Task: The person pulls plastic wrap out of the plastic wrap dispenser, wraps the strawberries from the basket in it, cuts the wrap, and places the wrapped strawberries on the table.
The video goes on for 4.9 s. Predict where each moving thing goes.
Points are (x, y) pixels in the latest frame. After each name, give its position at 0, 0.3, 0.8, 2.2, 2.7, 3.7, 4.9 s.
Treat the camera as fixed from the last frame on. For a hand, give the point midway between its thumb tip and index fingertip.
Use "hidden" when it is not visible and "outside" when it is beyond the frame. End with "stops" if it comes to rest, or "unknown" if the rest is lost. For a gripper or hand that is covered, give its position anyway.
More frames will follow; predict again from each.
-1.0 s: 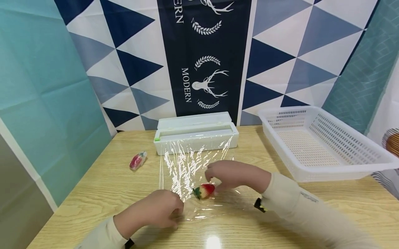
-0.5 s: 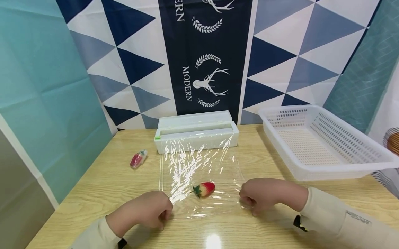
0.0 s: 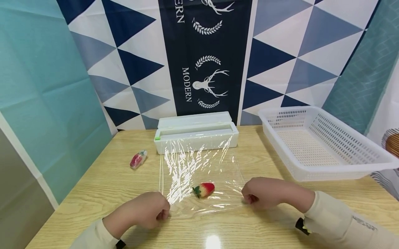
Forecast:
red strawberry with green leaves: (204, 190) (204, 190) (204, 190) (204, 190) (204, 190) (205, 188) (204, 177)
sheet of clear plastic wrap: (201, 176) (201, 173) (201, 170) (201, 168) (200, 168) (200, 164) (200, 161)
left hand: (165, 219) (164, 214) (167, 197) (170, 191) (168, 186) (207, 190) (203, 170)
right hand: (259, 203) (258, 194) (251, 180) (247, 181) (249, 181) (218, 189) (217, 167)

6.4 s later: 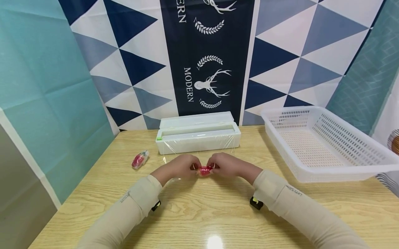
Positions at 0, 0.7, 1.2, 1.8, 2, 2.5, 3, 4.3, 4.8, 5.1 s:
red strawberry with green leaves: (204, 171) (203, 162) (203, 161) (202, 161) (201, 161) (201, 160) (201, 159) (204, 156) stops
sheet of clear plastic wrap: (202, 159) (202, 158) (203, 157) (202, 158) (202, 158) (201, 158) (201, 158) (221, 156) stops
left hand: (206, 172) (204, 160) (200, 156) (178, 160) (177, 162) (179, 166) (177, 167) (169, 135) stops
right hand: (216, 170) (215, 158) (220, 151) (237, 155) (237, 156) (237, 158) (240, 159) (216, 154) (201, 148) (180, 140)

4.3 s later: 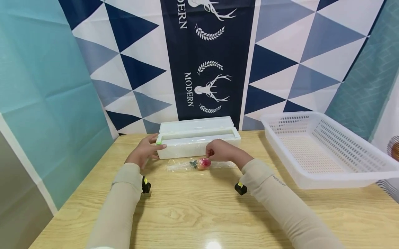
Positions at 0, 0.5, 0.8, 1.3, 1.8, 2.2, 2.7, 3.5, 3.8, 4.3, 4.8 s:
right hand: (216, 158) (201, 152) (180, 144) (162, 146) (166, 146) (167, 148) (172, 145) (180, 144) (182, 144) (185, 142) (197, 141)

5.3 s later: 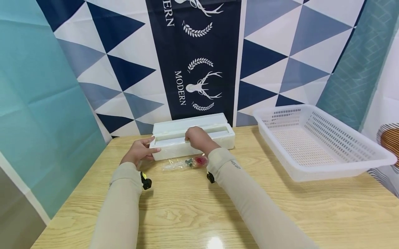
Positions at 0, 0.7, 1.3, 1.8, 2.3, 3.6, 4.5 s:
right hand: (196, 140) (200, 139) (214, 136) (218, 135) (220, 134) (233, 133) (232, 134)

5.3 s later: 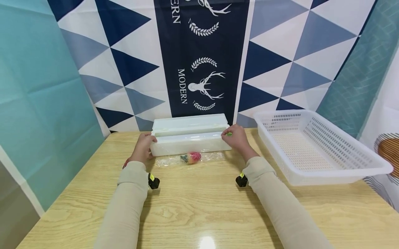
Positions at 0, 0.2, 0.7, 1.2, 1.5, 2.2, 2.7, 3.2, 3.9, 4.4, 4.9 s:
red strawberry with green leaves: (193, 158) (193, 158) (193, 158) (193, 157) (193, 156) (197, 170) (200, 177) (199, 178) (199, 173) (199, 170) (197, 167)
sheet of clear plastic wrap: (191, 158) (191, 158) (191, 158) (193, 157) (193, 155) (197, 170) (200, 176) (199, 177) (199, 173) (200, 170) (198, 167)
left hand: (159, 137) (158, 137) (161, 130) (191, 158) (196, 159) (195, 170) (198, 180) (199, 181) (198, 172) (197, 166) (202, 167)
right hand: (230, 136) (229, 136) (226, 129) (209, 159) (208, 158) (215, 166) (215, 178) (213, 175) (211, 171) (210, 162) (209, 166)

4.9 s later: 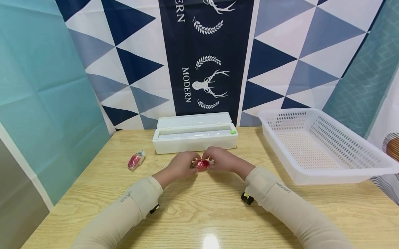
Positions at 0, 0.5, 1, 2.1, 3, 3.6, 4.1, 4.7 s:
red strawberry with green leaves: (201, 165) (201, 163) (201, 164) (207, 157) (213, 147) (215, 144) (216, 143) (210, 149)
sheet of clear plastic wrap: (202, 165) (202, 163) (206, 164) (212, 156) (215, 147) (215, 145) (217, 143) (211, 149)
left hand: (205, 165) (199, 166) (208, 165) (214, 159) (223, 149) (224, 145) (226, 144) (220, 151)
right hand: (213, 164) (214, 163) (217, 155) (225, 155) (226, 147) (222, 147) (220, 149) (225, 147)

